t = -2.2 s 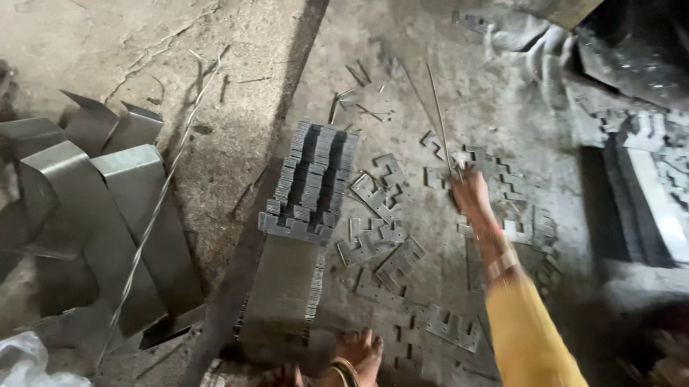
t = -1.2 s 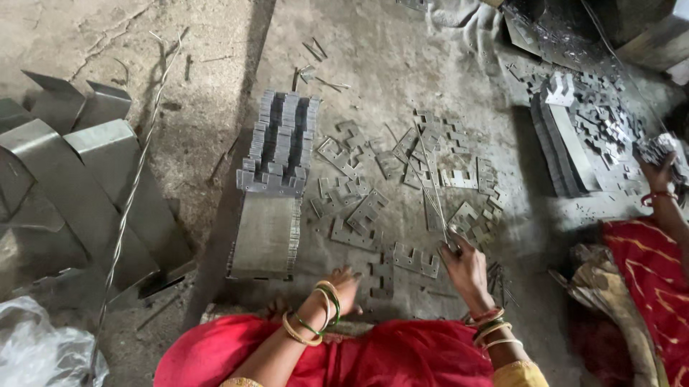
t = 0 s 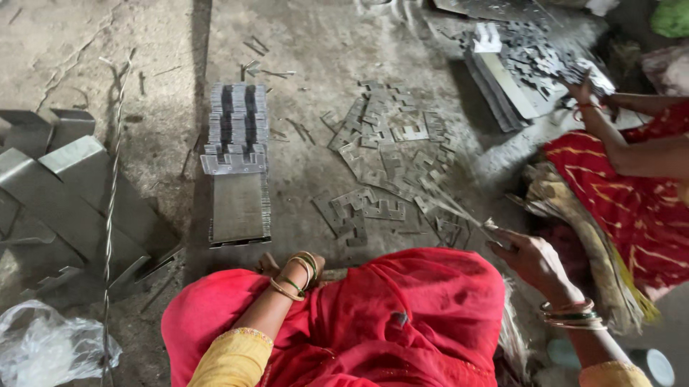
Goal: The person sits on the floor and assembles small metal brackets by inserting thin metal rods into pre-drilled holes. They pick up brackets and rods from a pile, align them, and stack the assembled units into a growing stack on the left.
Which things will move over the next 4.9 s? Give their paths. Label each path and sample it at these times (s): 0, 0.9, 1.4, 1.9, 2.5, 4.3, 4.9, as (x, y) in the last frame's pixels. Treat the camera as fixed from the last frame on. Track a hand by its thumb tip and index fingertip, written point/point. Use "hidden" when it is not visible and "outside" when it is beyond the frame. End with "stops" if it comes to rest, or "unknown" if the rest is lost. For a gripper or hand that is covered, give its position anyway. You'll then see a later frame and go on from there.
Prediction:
long bent wire with hooked ends: (458, 210) (395, 106) (445, 174) (461, 172) (442, 150) (447, 174) (508, 167)
left hand: (314, 281)/(312, 273) (347, 249)/(346, 237) (340, 242)/(336, 231) (323, 152)/(316, 140) (316, 139)/(315, 138) (89, 155)/(58, 161) (380, 240)/(374, 230)
right hand: (489, 246)/(493, 229) (402, 139)/(407, 137) (453, 207)/(459, 198) (477, 230)/(487, 219) (457, 202)/(461, 193) (480, 238)/(486, 219) (498, 219)/(499, 211)

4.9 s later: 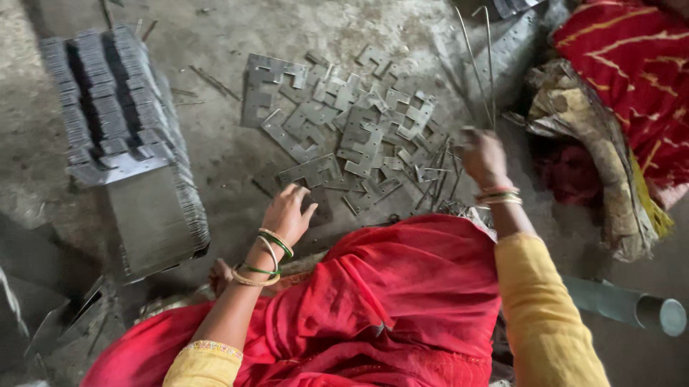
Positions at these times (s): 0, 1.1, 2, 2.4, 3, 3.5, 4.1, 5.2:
handful of notched metal hinge plates: hidden hidden (313, 206) (315, 202) (298, 186) (296, 178) (295, 181) (298, 187)
left hand: (316, 204)/(307, 191) (329, 209)/(322, 197) (327, 203)/(324, 198) (296, 178)/(319, 180) (284, 171)/(293, 168) (279, 171)/(298, 166) (274, 168)/(298, 166) (275, 165)/(304, 168)
right hand: (464, 142)/(466, 130) (440, 182)/(446, 178) (431, 163)/(436, 159) (354, 161)/(369, 150) (370, 144)/(374, 142) (372, 152)/(395, 145) (381, 194)/(365, 184) (388, 205)/(369, 190)

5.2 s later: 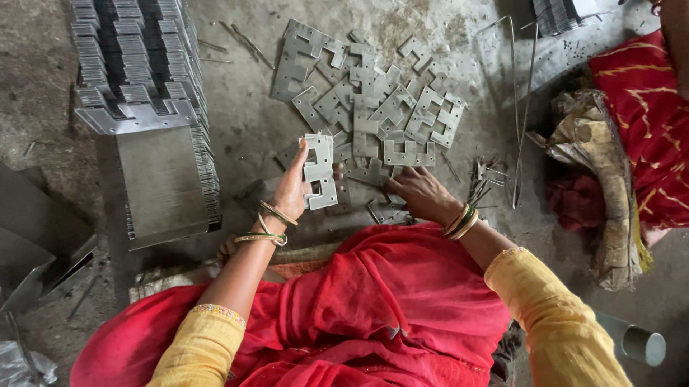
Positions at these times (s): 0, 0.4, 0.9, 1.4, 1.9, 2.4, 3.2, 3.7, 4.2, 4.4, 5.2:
handful of notched metal hinge plates: (320, 171) (319, 171) (319, 169) (327, 182) (326, 164) (307, 165) (297, 159) (284, 151) (285, 150) (282, 149) (293, 154)
left hand: (301, 143)/(328, 151) (301, 144)/(327, 150) (302, 143)/(327, 148) (313, 147)/(340, 162) (312, 168)/(320, 147) (297, 142)/(323, 147) (266, 128)/(302, 134) (243, 126)/(290, 125) (245, 117)/(298, 128) (236, 122)/(291, 128) (245, 125)/(298, 128)
right hand: (402, 204)/(385, 185) (400, 209)/(383, 181) (407, 207)/(394, 182) (386, 181)/(375, 158) (434, 180)/(428, 176) (398, 153)/(391, 134) (354, 142)/(352, 125) (342, 159)/(343, 146) (326, 164)/(336, 149) (314, 166)/(325, 159) (333, 178)/(354, 164)

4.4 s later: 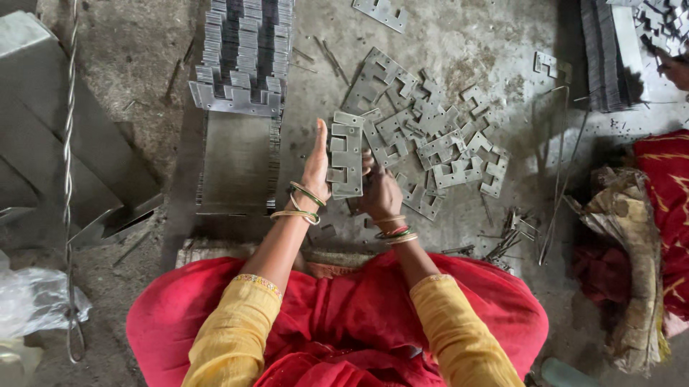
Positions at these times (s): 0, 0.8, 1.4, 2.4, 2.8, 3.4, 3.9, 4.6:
handful of notched metal hinge plates: (346, 156) (352, 163) (357, 171) (358, 171) (338, 144) (336, 150) (349, 164) (355, 170)
left hand: (315, 124)/(357, 140) (320, 129)/(360, 142) (327, 131)/(347, 133) (331, 127)/(348, 131) (298, 114)/(348, 120) (299, 117)/(344, 128) (318, 126)/(359, 142) (319, 130)/(366, 147)
right hand: (360, 179)/(371, 175) (375, 194)/(397, 185) (407, 202)/(414, 175) (402, 157)/(404, 134) (317, 220)/(322, 200) (317, 207)/(328, 200) (379, 174)/(401, 169) (391, 199)/(402, 192)

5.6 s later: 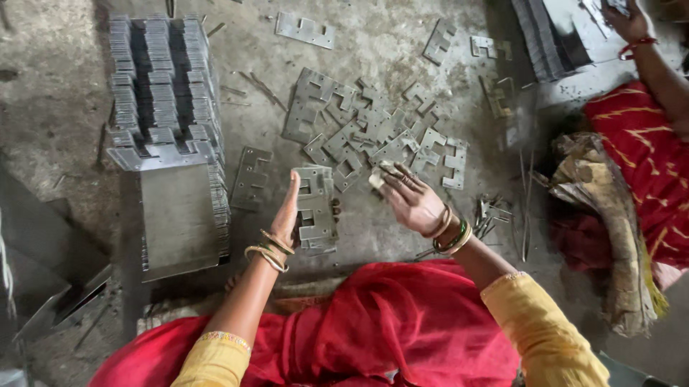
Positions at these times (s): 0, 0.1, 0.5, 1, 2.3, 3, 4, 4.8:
left hand: (291, 171)/(322, 178) (289, 174)/(320, 179) (284, 173)/(326, 189) (296, 180)/(319, 186) (309, 190)/(319, 192) (300, 181)/(324, 191) (303, 183)/(327, 192) (299, 178)/(316, 181)
right hand: (396, 182)/(383, 173) (396, 176)/(380, 166) (408, 152)/(389, 140) (407, 172)/(403, 155) (407, 180)/(412, 173) (372, 208)/(408, 191) (365, 202)/(380, 196) (467, 181)/(457, 163)

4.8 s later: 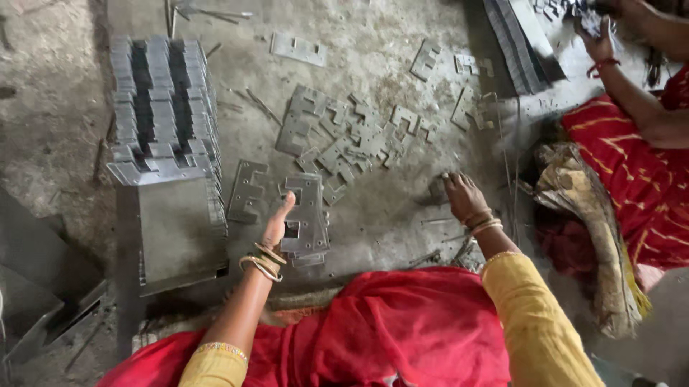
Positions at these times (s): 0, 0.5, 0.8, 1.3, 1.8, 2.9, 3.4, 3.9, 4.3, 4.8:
handful of notched metal hinge plates: (305, 218) (304, 211) (309, 213) (311, 213) (306, 213) (262, 209) (160, 200) (163, 163) (170, 170) hidden
long row of stacked hinge plates: (162, 110) (162, 110) (162, 110) (162, 110) (162, 110) (162, 110) (162, 110) (162, 110) (135, 96) hidden
notched metal hinge plate: (441, 190) (410, 176) (350, 187) hidden hidden hidden hidden hidden hidden hidden
notched metal hinge plate: hidden (378, 243) (378, 243) (369, 240) (361, 238) hidden hidden hidden hidden hidden
left hand: (291, 192)/(307, 194) (299, 193)/(313, 195) (302, 199)/(311, 195) (307, 204)/(308, 194) (301, 200)/(307, 194) (245, 229)/(237, 210) (171, 233)/(96, 153) (156, 191)/(59, 134) (161, 198)/(94, 124) (151, 195)/(57, 131)
right hand: (455, 191)/(444, 174) (425, 173)/(422, 168) (372, 185)/(368, 173) (339, 213)/(340, 195) (363, 247)/(371, 245) (242, 227)/(261, 173) (192, 213)/(191, 170) (192, 187)/(225, 112) (177, 195)/(191, 116) (228, 177)/(233, 119)

